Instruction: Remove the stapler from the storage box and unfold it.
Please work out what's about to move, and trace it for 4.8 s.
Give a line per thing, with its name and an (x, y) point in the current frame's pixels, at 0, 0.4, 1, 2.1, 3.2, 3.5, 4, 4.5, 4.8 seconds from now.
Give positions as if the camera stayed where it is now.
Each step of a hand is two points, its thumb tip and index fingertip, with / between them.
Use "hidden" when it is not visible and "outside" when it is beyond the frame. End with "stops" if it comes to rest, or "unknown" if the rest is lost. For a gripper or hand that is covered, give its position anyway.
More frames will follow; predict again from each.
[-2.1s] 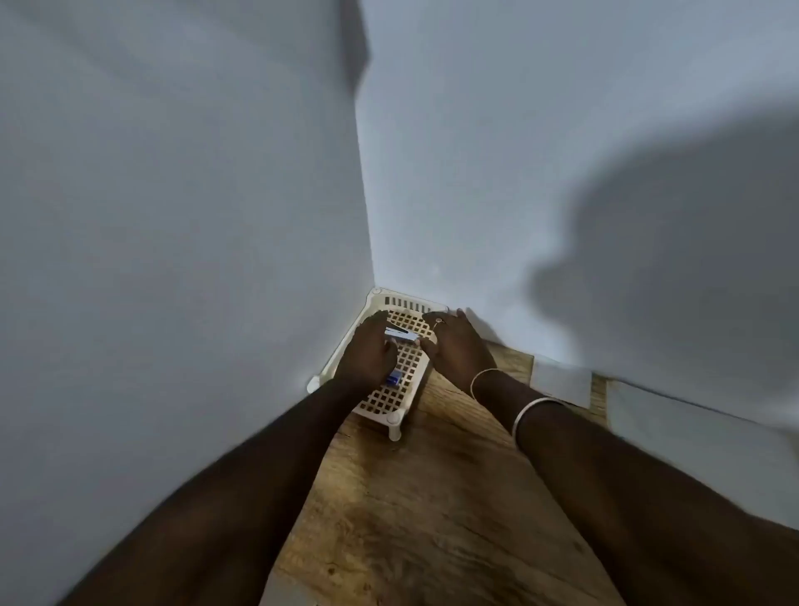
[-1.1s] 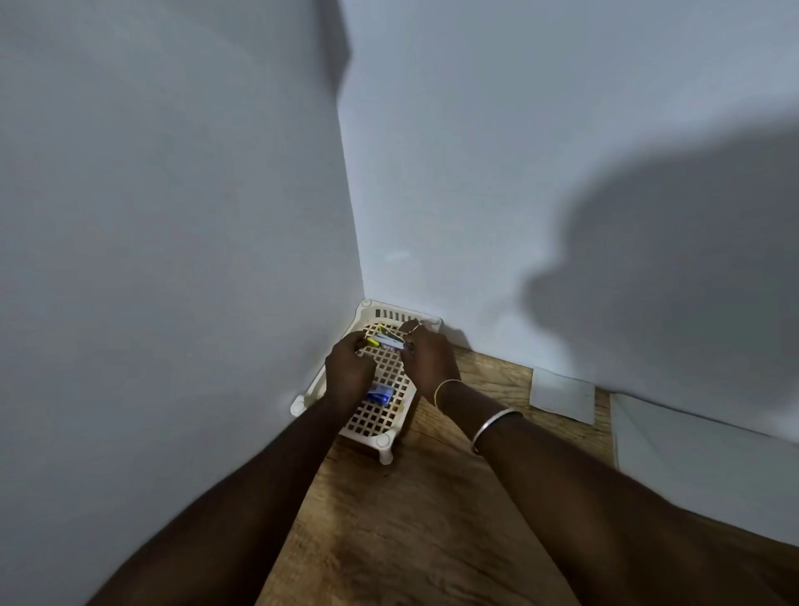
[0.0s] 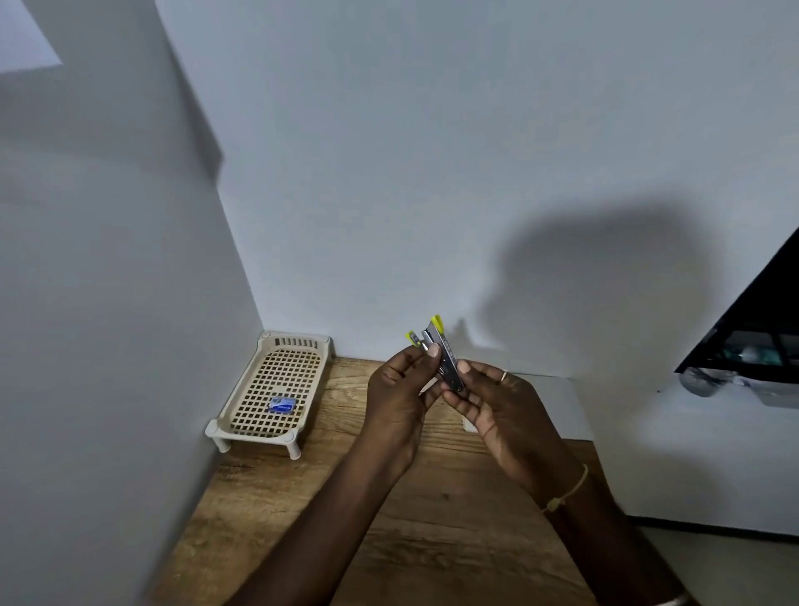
metal stapler with yellow tips: (439, 355) (446, 361) (459, 364) (401, 351) (455, 387) (425, 359) (422, 355) (440, 359) (453, 408)
left hand: (439, 351)/(445, 349) (448, 365)/(453, 358) (428, 351)/(427, 343) (406, 347)/(413, 333) (422, 362)/(431, 352) (390, 335)/(395, 327) (389, 332)/(394, 327) (406, 355)/(404, 342) (422, 413)/(416, 398)
right hand: (461, 367)/(446, 364) (459, 375)/(454, 360) (475, 380)/(474, 369) (413, 348)/(403, 346) (435, 354)/(441, 358) (445, 350)/(449, 347) (434, 349)/(422, 315) (473, 374)/(475, 361) (483, 421)/(484, 410)

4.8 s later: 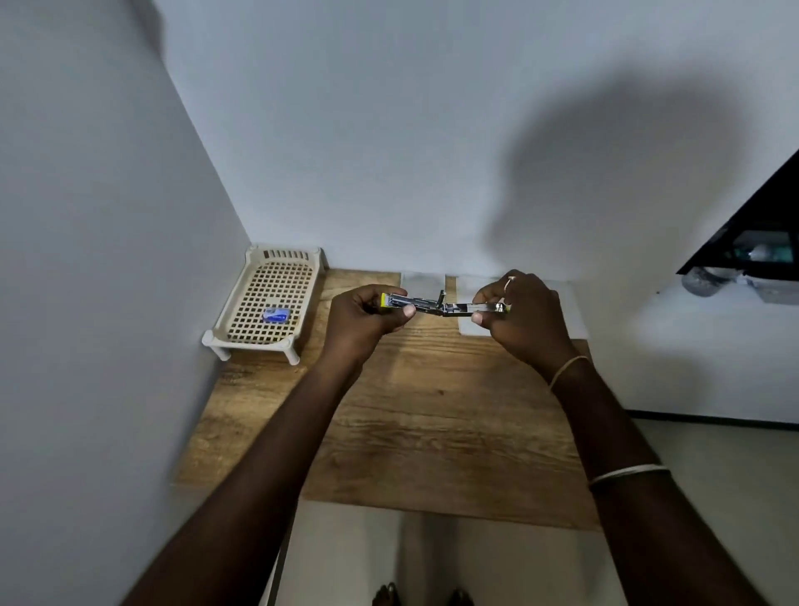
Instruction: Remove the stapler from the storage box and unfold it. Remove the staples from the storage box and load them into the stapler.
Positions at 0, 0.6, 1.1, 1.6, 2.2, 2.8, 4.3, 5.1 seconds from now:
metal stapler with yellow tips: (444, 307) (443, 385) stops
small blue staple box: (276, 315) (276, 315) (276, 315) (276, 315) (276, 315) (273, 314) (386, 307) (411, 337)
left hand: (411, 312)/(406, 298) (421, 392)/(414, 375) (421, 394)/(415, 380) (415, 402)/(405, 369) (315, 325)/(307, 316) (258, 320)/(255, 307) (380, 317)/(365, 301) (411, 353)/(396, 300)
right hand: (475, 319)/(477, 308) (468, 399)/(469, 389) (466, 401)/(468, 392) (462, 394)/(475, 373) (358, 331)/(365, 318) (286, 318)/(286, 305) (390, 324)/(406, 293) (429, 355)/(443, 318)

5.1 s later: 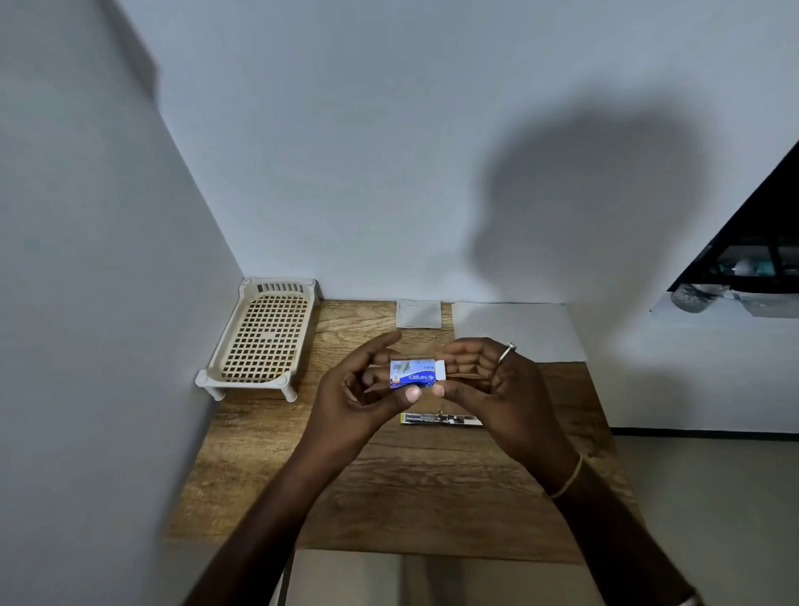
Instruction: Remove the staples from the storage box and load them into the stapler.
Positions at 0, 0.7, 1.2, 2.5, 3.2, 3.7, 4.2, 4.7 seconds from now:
small blue staple box: (415, 372) (420, 374) (426, 387) (428, 403) (431, 408) (434, 407) (429, 424) (423, 424)
left hand: (415, 390)/(398, 334) (432, 391)/(423, 356) (441, 398)/(439, 370) (442, 416)/(440, 387) (445, 420)/(444, 402) (450, 424)/(445, 393) (441, 439)/(440, 415) (433, 437)/(430, 407)
right hand: (434, 391)/(447, 352) (458, 382)/(451, 360) (457, 394)/(447, 388) (463, 410)/(451, 399) (456, 414)/(446, 402) (457, 427)/(454, 409) (461, 436)/(457, 426) (467, 425)/(467, 420)

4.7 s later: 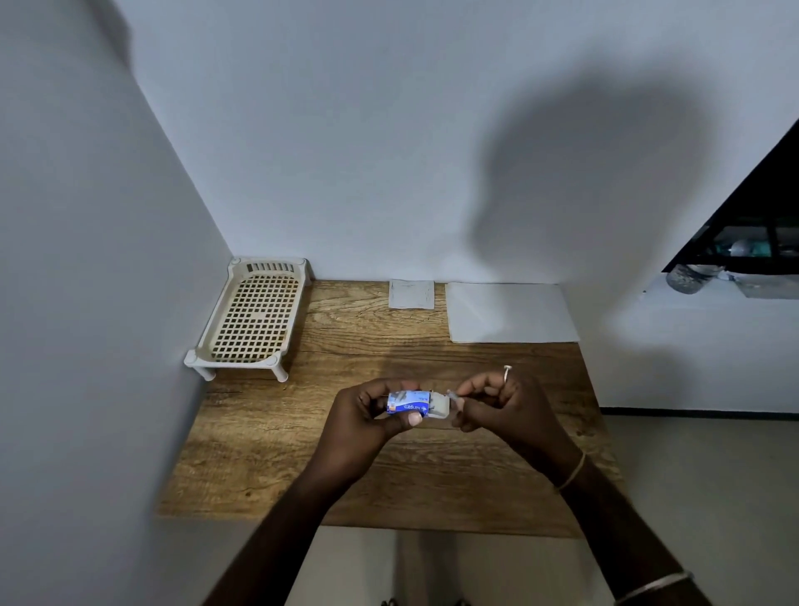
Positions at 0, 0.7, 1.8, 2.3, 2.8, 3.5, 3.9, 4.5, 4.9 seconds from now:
small blue staple box: (411, 402) (405, 402) (385, 459) stops
strip of staples: (454, 399) (449, 399) hidden (411, 405) hidden hidden (410, 394) stops
left hand: (421, 415)/(419, 385) (416, 414)/(413, 387) (392, 475)/(385, 446) (401, 406)/(403, 401) (415, 390)/(419, 393) (414, 398)/(418, 382) (405, 401)/(408, 388) stops
right hand: (456, 403)/(456, 398) (455, 406)/(457, 400) (408, 462)/(401, 441) (418, 410)/(416, 404) (423, 395)/(417, 392) (420, 383)/(415, 380) (419, 390)/(417, 387) stops

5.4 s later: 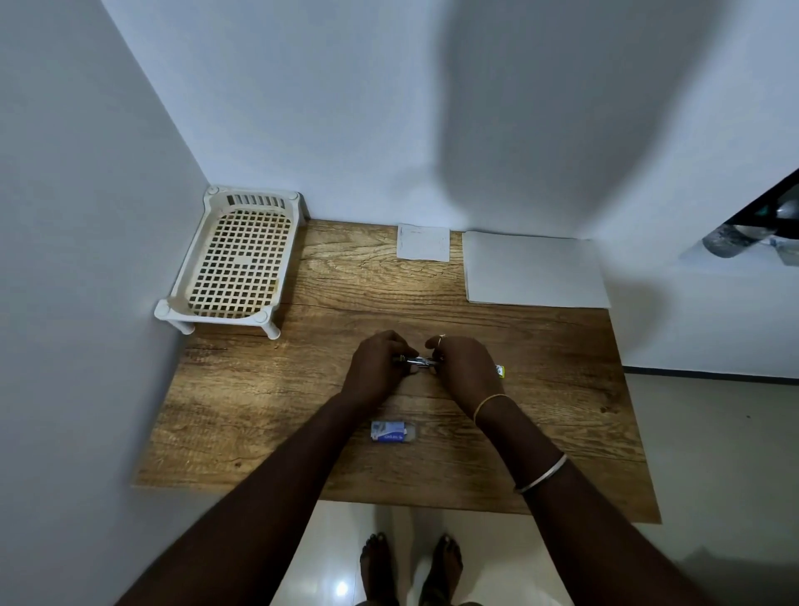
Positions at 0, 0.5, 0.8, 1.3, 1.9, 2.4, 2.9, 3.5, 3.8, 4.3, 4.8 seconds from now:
metal stapler with yellow tips: (432, 364) (435, 363) (436, 357) (449, 301) (444, 317) (451, 333) (457, 345) (458, 357) (457, 365) (456, 376) (455, 381)
left hand: (414, 370)/(415, 353) (415, 369)/(416, 352) (411, 361)/(416, 346) (417, 294)/(422, 278) (422, 303)/(426, 284) (428, 310)/(433, 290) (431, 317)/(436, 299) (432, 324)/(438, 305) (431, 331)/(439, 314) (431, 336)/(438, 336) (430, 339)/(430, 337)
right hand: (435, 361)/(427, 340) (439, 364)/(432, 353) (439, 359)/(433, 344) (438, 307)/(443, 296) (447, 309)/(446, 311) (445, 331)/(453, 334) (448, 338)/(456, 336) (449, 345)/(455, 345) (450, 351)/(451, 352) (457, 347)/(443, 339) (449, 348)/(446, 344)

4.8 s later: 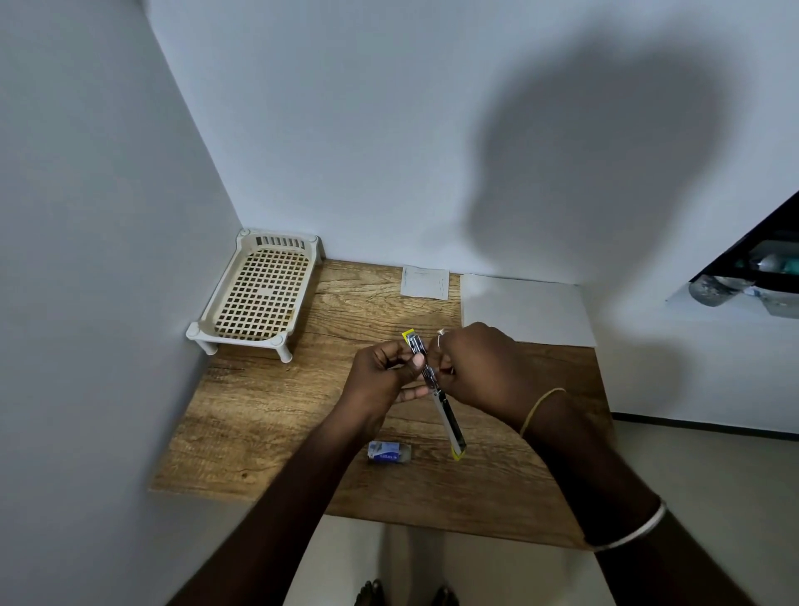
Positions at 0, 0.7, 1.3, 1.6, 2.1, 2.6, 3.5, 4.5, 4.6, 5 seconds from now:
left hand: (421, 360)/(422, 360) (421, 367)/(424, 370) (427, 366)/(432, 366) (431, 368)/(438, 365) (430, 367)/(433, 369) (432, 367)/(442, 362) (430, 367)/(440, 357) (422, 361)/(425, 362) (421, 360)/(425, 359) (415, 357)/(422, 351)
right hand: (436, 367)/(434, 364) (434, 387)/(442, 374) (441, 386)/(450, 374) (446, 388)/(460, 377) (446, 384)/(442, 373) (447, 382)/(446, 367) (443, 392)/(451, 373) (434, 364)/(435, 351) (433, 357)/(432, 348) (444, 355)/(439, 349)

